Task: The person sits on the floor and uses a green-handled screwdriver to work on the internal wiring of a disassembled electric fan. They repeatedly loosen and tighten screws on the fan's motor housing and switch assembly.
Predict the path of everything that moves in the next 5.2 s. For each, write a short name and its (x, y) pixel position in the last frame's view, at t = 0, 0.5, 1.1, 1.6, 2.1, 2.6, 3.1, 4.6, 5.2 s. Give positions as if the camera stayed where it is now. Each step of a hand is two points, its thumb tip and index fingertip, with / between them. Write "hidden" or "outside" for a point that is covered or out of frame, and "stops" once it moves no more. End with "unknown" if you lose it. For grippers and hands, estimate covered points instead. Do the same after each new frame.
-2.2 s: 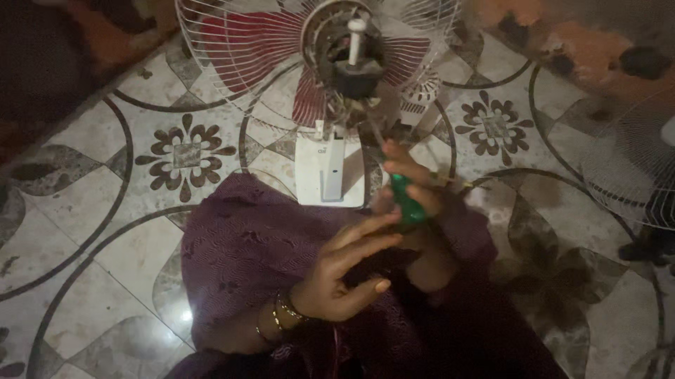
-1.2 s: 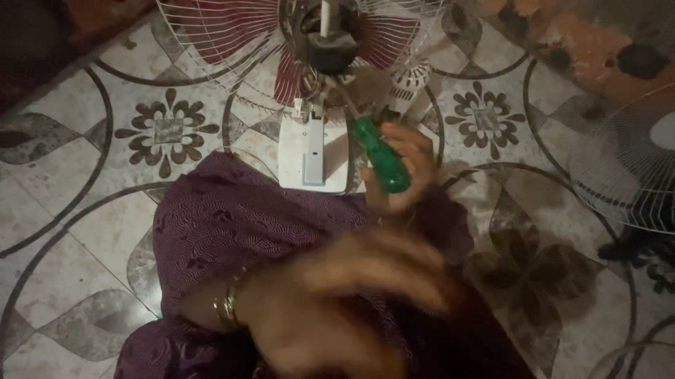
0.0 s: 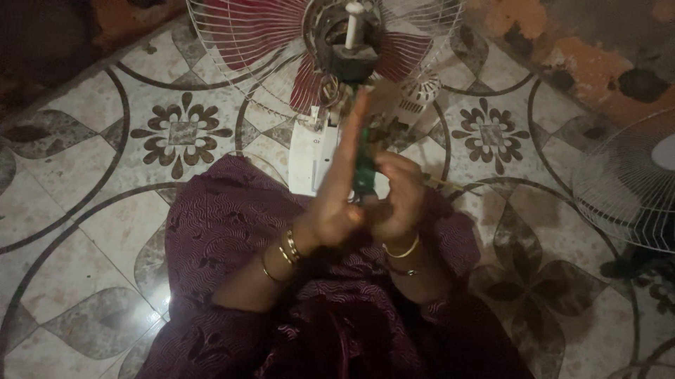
large green-handled screwdriver: (363, 153) (365, 137) (362, 143) (366, 138) (361, 137) (370, 134) (373, 143) (407, 127) (420, 139)
left hand: (353, 206)/(351, 113) (343, 204)/(352, 159) (371, 209)/(346, 164) (374, 213)/(356, 160) (376, 216)/(348, 160) (375, 215)/(362, 155) (367, 209)/(364, 152) (381, 222)/(382, 165) (378, 202)/(377, 160)
right hand: (356, 191)/(369, 162) (357, 189)/(365, 168) (365, 190)/(363, 177) (364, 189)/(372, 167) (370, 180)/(370, 168) (367, 187)/(374, 160) (357, 199)/(387, 155) (409, 157)/(424, 143) (435, 173)/(453, 158)

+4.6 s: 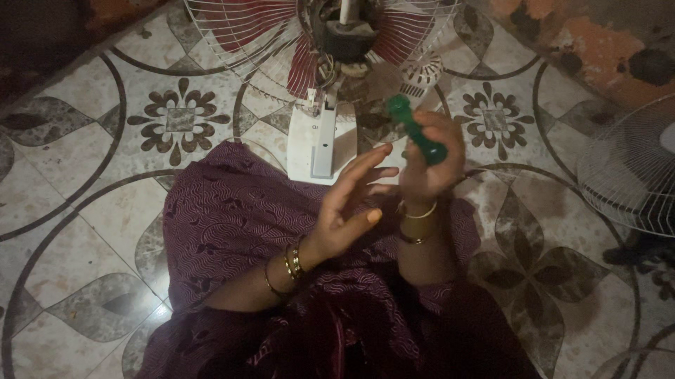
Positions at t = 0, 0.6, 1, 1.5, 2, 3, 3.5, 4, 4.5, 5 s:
large green-handled screwdriver: (405, 114) (419, 126) (391, 117) (380, 121) (389, 114) (374, 124) (375, 125) (338, 122) (331, 119) (318, 118)
left hand: (378, 211)/(379, 154) (375, 191)/(375, 148) (375, 192)/(375, 152) (380, 217)/(369, 153) (387, 216)/(382, 158) (386, 218)/(375, 156) (381, 209)/(373, 142) (320, 167)/(336, 126) (311, 203)/(326, 140) (308, 213)/(304, 150)
right hand: (408, 145)/(423, 130) (434, 161)/(453, 145) (397, 145)/(419, 128) (398, 157)/(407, 141) (391, 148)/(424, 127) (372, 163)/(386, 146) (363, 165)/(404, 137) (327, 175)/(351, 147) (317, 167)/(343, 144) (311, 170)/(334, 146)

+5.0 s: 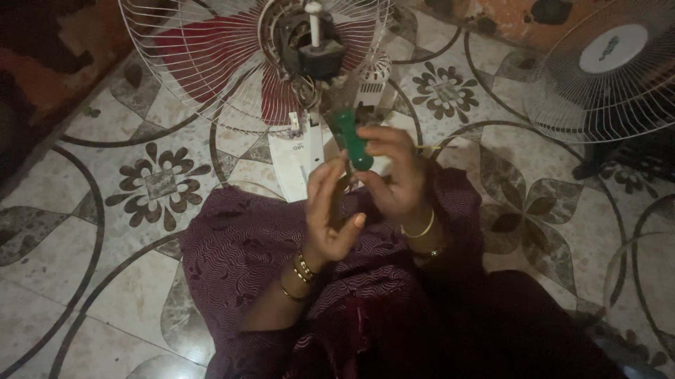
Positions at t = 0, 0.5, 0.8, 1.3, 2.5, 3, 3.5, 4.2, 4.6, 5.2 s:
large green-handled screwdriver: (346, 126) (348, 130) (350, 137) (386, 116) (383, 112) (382, 119) (384, 128) (374, 135) (381, 130) (376, 129)
left hand: (362, 213)/(339, 159) (357, 242)/(341, 149) (361, 257)/(358, 157) (387, 230)/(364, 164) (395, 145)/(394, 120) (397, 149)/(387, 132) (398, 167)/(386, 147) (385, 172)/(367, 153) (388, 176)/(379, 158) (381, 177)/(378, 155)
right hand: (352, 174)/(368, 146) (370, 217)/(366, 131) (366, 172)/(363, 152) (372, 143)/(407, 117) (407, 160)/(400, 132) (407, 166)/(402, 135) (406, 185)/(401, 143) (394, 198)/(391, 160) (389, 189)/(398, 152) (388, 193)/(401, 154)

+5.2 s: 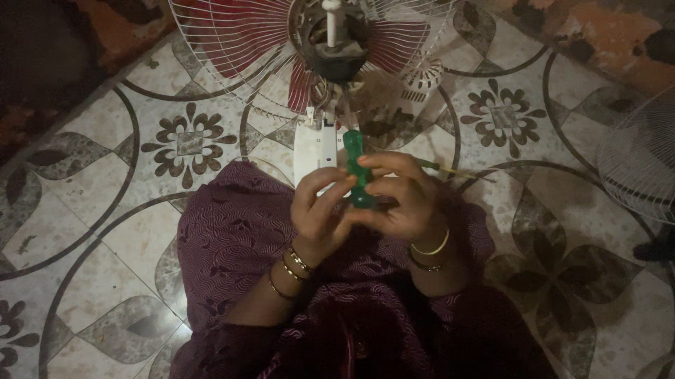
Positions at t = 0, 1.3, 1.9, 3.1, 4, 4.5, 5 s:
large green-handled screwdriver: (353, 147) (360, 149) (345, 147) (360, 143) (382, 132) (362, 145) (366, 136)
left hand: (354, 198)/(349, 175) (361, 210)/(359, 195) (352, 210)/(339, 200) (379, 226)/(347, 175) (344, 151)/(322, 130) (339, 136)/(330, 126) (335, 153)/(299, 130)
right hand: (344, 220)/(367, 182) (346, 201)/(382, 180) (356, 191)/(370, 181) (358, 200)/(365, 189) (388, 172)/(406, 150) (357, 196)/(370, 178) (361, 181)/(382, 156)

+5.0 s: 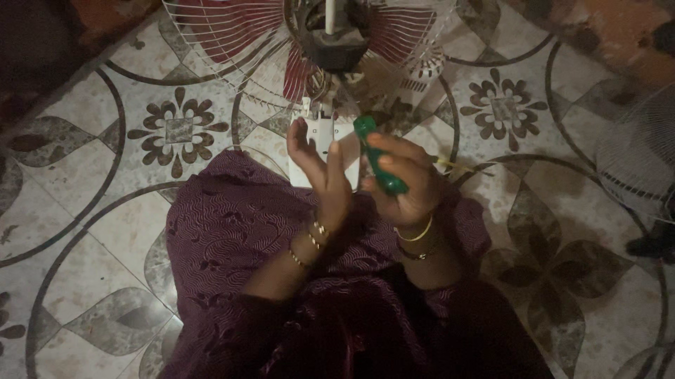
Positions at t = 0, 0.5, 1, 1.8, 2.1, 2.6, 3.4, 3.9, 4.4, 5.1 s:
large green-handled screwdriver: (369, 135) (355, 139) (327, 139) (327, 138) (339, 136) (339, 139) (352, 140) (346, 139) stops
left hand: (336, 149)/(300, 125) (363, 231)/(347, 149) (338, 193)/(297, 144) (347, 196)/(316, 177) (333, 198)/(337, 186) (351, 199)/(335, 188) (366, 217)/(351, 196) (370, 231)/(340, 196) (375, 229)/(336, 185) (366, 227)/(334, 184)
right hand: (362, 180)/(385, 156) (385, 245)/(375, 135) (352, 190)/(329, 167) (345, 193)/(338, 174) (357, 191)/(348, 168) (345, 192)/(358, 181) (346, 201)/(370, 184) (354, 198)/(351, 168) (345, 214)/(352, 183) (348, 208)/(341, 181)

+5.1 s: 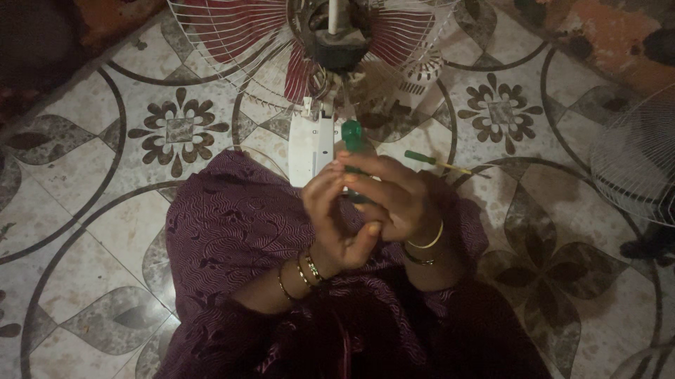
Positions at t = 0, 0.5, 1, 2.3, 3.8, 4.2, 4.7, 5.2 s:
large green-handled screwdriver: (352, 136) (357, 135) (355, 139) (358, 135) (368, 140) (358, 140) (344, 143) (349, 150)
left hand: (372, 223)/(341, 179) (379, 225)/(348, 186) (382, 226)/(351, 184) (383, 229)/(358, 190) (343, 181)/(339, 149) (349, 161)/(359, 156) (325, 172)/(364, 161) (337, 189)/(357, 163)
right hand: (354, 203)/(348, 176) (353, 202)/(358, 174) (354, 206)/(354, 178) (374, 196)/(369, 173) (353, 191)/(378, 165) (350, 197)/(367, 171) (340, 217)/(334, 189) (336, 231)/(347, 203)

